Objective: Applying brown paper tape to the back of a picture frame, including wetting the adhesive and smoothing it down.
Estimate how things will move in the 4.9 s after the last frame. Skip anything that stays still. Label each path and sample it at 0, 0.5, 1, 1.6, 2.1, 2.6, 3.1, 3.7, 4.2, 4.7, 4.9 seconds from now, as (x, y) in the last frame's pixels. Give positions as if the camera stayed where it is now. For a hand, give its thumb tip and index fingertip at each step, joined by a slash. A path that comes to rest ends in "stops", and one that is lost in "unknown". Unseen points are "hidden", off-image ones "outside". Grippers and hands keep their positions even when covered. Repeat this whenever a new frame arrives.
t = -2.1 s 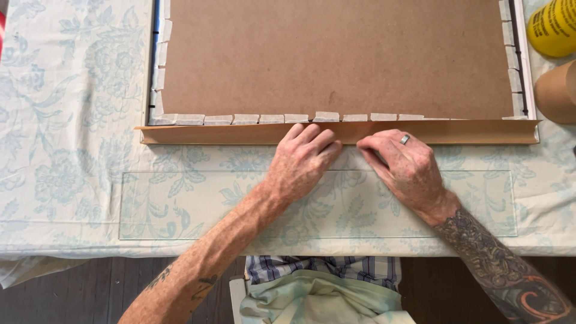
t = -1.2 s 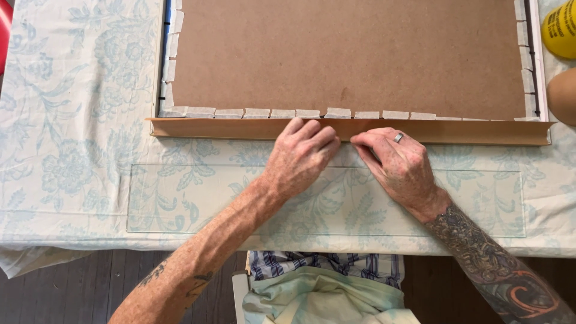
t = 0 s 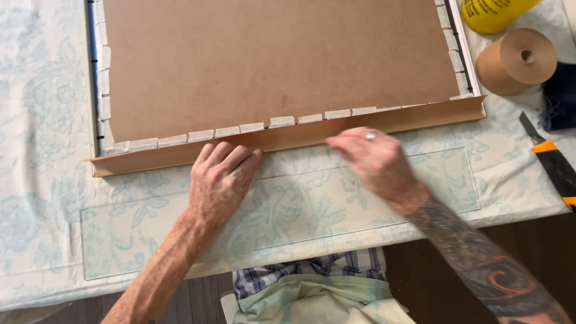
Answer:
brown paper tape strip: (292, 137) (293, 139) (318, 133) (289, 136) (280, 139) (271, 141) (272, 139) (300, 133) stops
left hand: (258, 152)/(249, 168) (261, 152)/(257, 162) (294, 144)/(299, 159) (154, 168)/(155, 183) (119, 174)/(116, 184) (86, 180)/(89, 195) (98, 195)/(92, 183) (207, 253)/(197, 222) outside/(148, 282) (335, 288)/(327, 238) (340, 204)/(334, 163)
right hand: (336, 145)/(332, 146) (459, 127)/(469, 123) (319, 147)/(320, 145) (229, 158)/(224, 161) (189, 164)/(184, 167) (162, 169)/(156, 174) (139, 185)/(112, 183) (332, 188)/(331, 153) (357, 285)/(313, 186) (420, 155)/(421, 133) (398, 144)/(393, 123)

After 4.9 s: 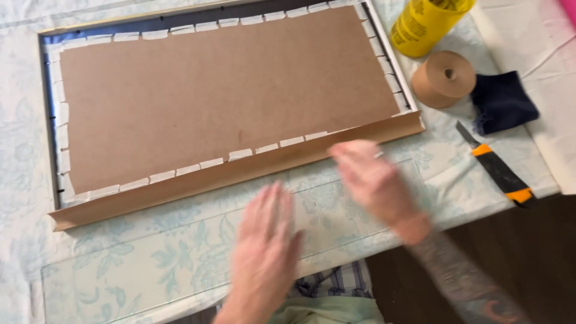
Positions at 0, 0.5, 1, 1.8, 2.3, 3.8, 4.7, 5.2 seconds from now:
brown paper tape strip: (254, 168) (257, 172) (258, 170) (247, 174) (220, 180) (199, 194) (254, 174) (249, 181)
left hand: (295, 234)/(283, 196) (295, 214)/(277, 174) (302, 209)/(279, 176) (153, 236)/(126, 218) (156, 242)/(120, 217) (62, 250)/(62, 243) (68, 245)/(68, 233) unknown
right hand: (344, 171)/(336, 153) (376, 175)/(367, 147) (413, 146)/(414, 137) (352, 161)/(351, 153) (233, 190)/(234, 188) (73, 233)/(79, 229) (251, 188)/(256, 185) (369, 164)/(365, 155)

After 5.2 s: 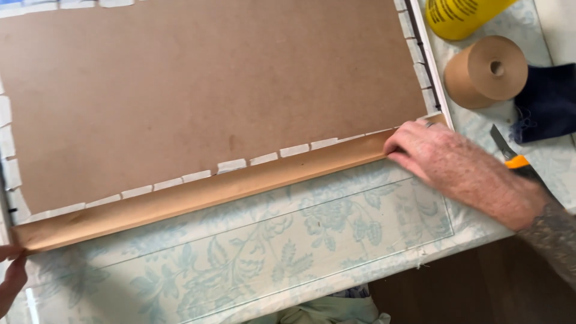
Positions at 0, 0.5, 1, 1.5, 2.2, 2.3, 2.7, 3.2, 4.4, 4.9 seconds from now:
brown paper tape strip: (250, 181) (248, 181) (273, 168) (268, 164) (268, 166) (272, 166) (273, 167) (273, 171) (258, 180) (246, 187)
right hand: (394, 164)/(388, 152) (414, 163)/(410, 149) (299, 184)/(295, 176) (158, 216)/(157, 214) (79, 238)/(74, 230) (124, 229)/(121, 224) (273, 189)/(274, 183) (294, 184)/(293, 179) (380, 157)/(381, 148) (427, 152)/(422, 137)

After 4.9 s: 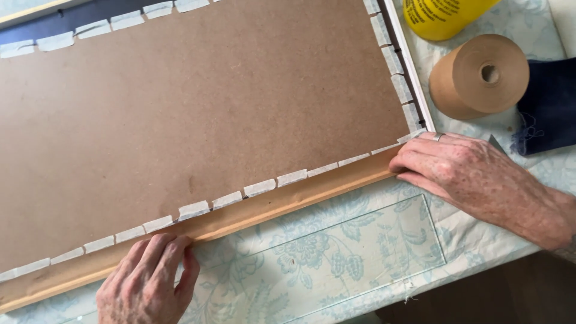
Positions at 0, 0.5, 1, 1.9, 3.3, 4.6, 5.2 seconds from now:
brown paper tape strip: (214, 222) (210, 226) (233, 211) (238, 204) (212, 218) stops
dark navy cloth: (549, 106) (549, 106) hidden hidden outside (149, 246) (59, 263)
left hand: (182, 239)/(186, 239) (174, 239)/(184, 242) (175, 252)/(178, 244) (20, 293)/(24, 284) unknown
right hand: (402, 181)/(396, 165) (425, 169)/(429, 162) (431, 155)/(426, 153) (125, 271)/(122, 260) outside (178, 250)/(157, 249) (86, 275)/(89, 270)

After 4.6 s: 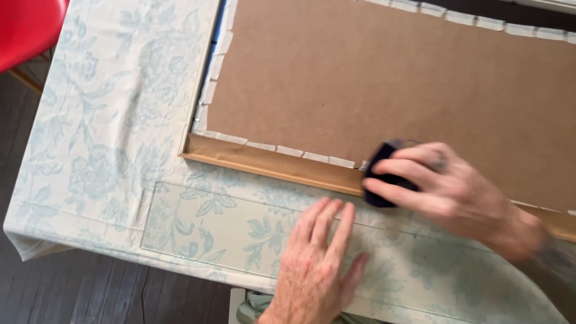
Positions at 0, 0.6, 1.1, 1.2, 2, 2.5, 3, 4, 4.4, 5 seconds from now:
dark navy cloth: (385, 174) (302, 150) (184, 129) (178, 132) (185, 137) (188, 144) (257, 145) outside outside outside
left hand: (368, 255)/(352, 208) (328, 231)/(305, 186) (321, 234)/(300, 184) (320, 233)/(300, 184) (322, 238)/(301, 192) (323, 239)/(299, 193) (327, 239)/(306, 191) (321, 237)/(304, 188) (311, 227)/(304, 187) (292, 222)/(291, 185)
right hand: (402, 190)/(375, 180) (310, 169)/(296, 166) (203, 134)/(175, 141) (187, 129)/(167, 137) (191, 133)/(172, 140) (193, 144)/(170, 145) (263, 163)/(247, 165) outside outside outside

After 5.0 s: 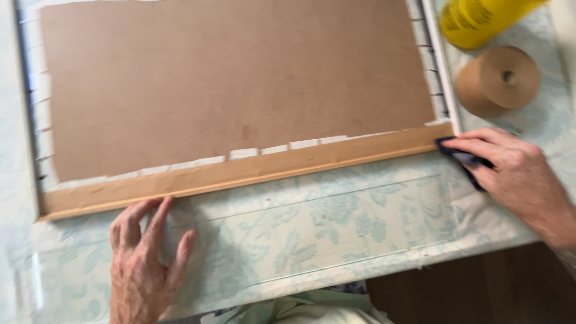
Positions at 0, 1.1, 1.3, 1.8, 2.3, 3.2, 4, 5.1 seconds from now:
dark navy cloth: (465, 159) (66, 223) (111, 214) (38, 199) (43, 197) (364, 134) (472, 81) (455, 139)
left hand: (185, 231)/(165, 197) (32, 227)/(23, 197) (30, 238)/(21, 198) (38, 231)/(22, 214) (57, 230)/(40, 227) (52, 232)/(55, 219) (279, 200)/(275, 178) (260, 203)/(267, 176)
right hand: (458, 160)/(444, 141) (58, 222)/(49, 219) (104, 222)/(87, 214) (52, 199)/(25, 197) (44, 193)/(25, 201) (379, 149)/(347, 160) (487, 126)/(450, 121) (459, 155)/(442, 131)

